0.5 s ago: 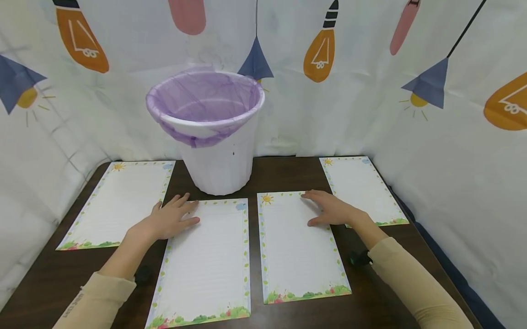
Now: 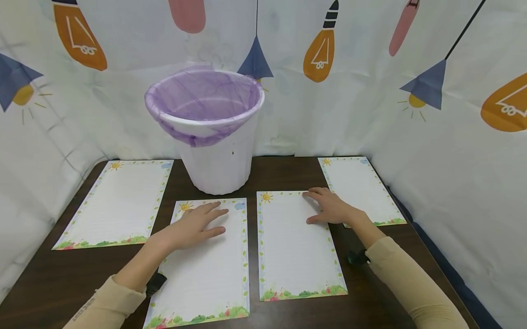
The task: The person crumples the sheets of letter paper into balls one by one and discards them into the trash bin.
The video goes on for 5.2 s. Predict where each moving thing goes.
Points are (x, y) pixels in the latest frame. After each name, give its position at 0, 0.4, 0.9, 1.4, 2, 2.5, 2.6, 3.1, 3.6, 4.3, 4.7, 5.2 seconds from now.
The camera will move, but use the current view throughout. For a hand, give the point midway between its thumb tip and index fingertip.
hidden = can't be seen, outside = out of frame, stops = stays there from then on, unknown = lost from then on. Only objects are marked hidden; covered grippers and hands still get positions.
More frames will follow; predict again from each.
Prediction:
white letter paper with floral border: (296, 242) (297, 241) (295, 239) (294, 239) (293, 236) (289, 231) (288, 228) (287, 217) (282, 218) (277, 227) (274, 228) (271, 230)
left hand: (216, 221) (230, 234) (237, 238) (236, 240) (235, 235) (242, 236) (243, 236) (240, 243) (234, 230) (231, 213) (235, 206) (235, 206)
right hand: (298, 208) (298, 205) (298, 204) (297, 200) (301, 194) (306, 189) (308, 188) (314, 182) (311, 188) (307, 200) (299, 205) (291, 205)

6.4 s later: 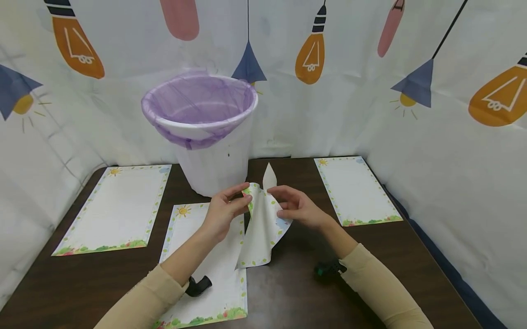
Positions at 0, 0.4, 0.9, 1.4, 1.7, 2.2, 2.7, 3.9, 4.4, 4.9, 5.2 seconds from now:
white letter paper with floral border: (263, 222) (262, 222) (263, 221) (259, 217) (257, 215) (261, 213) (263, 212) (272, 220) (270, 217) (263, 217) (261, 218)
left hand: (241, 192) (240, 191) (238, 191) (234, 191) (233, 190) (232, 189) (228, 191) (232, 201) (234, 200) (226, 201) (226, 202)
right hand: (265, 205) (257, 212) (254, 216) (261, 205) (265, 199) (268, 198) (272, 196) (280, 195) (280, 192) (280, 197) (279, 197)

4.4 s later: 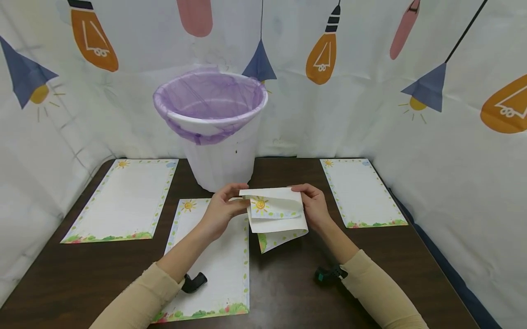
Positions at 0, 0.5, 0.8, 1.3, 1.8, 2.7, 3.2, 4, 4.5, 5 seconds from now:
white letter paper with floral border: (276, 215) (269, 215) (267, 216) (264, 213) (272, 217) (273, 229) (272, 226) (269, 203) (272, 207) (274, 208)
left hand: (240, 197) (233, 198) (233, 198) (230, 193) (244, 203) (255, 213) (251, 211) (241, 194) (244, 197) (251, 201)
right hand: (287, 191) (286, 195) (285, 196) (275, 199) (280, 198) (265, 199) (265, 196) (274, 195) (276, 195) (279, 195)

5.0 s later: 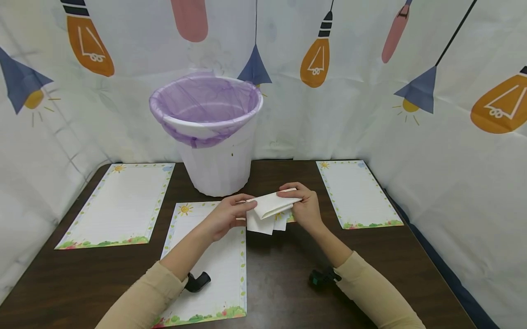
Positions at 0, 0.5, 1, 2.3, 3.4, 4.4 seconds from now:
white letter paper with floral border: (270, 210) (264, 210) (259, 206) (262, 215) (262, 201) (261, 206)
right hand: (275, 197) (273, 195) (266, 194) (258, 194) (257, 196) (257, 198)

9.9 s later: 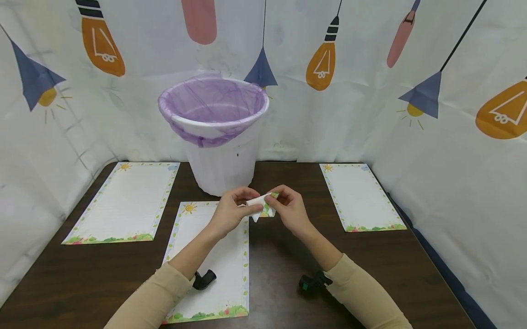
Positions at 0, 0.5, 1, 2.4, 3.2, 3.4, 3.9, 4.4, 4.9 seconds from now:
left hand: (253, 204) (254, 206) (249, 205) (244, 197) (246, 198) (247, 199) (245, 198) (246, 198) (249, 204)

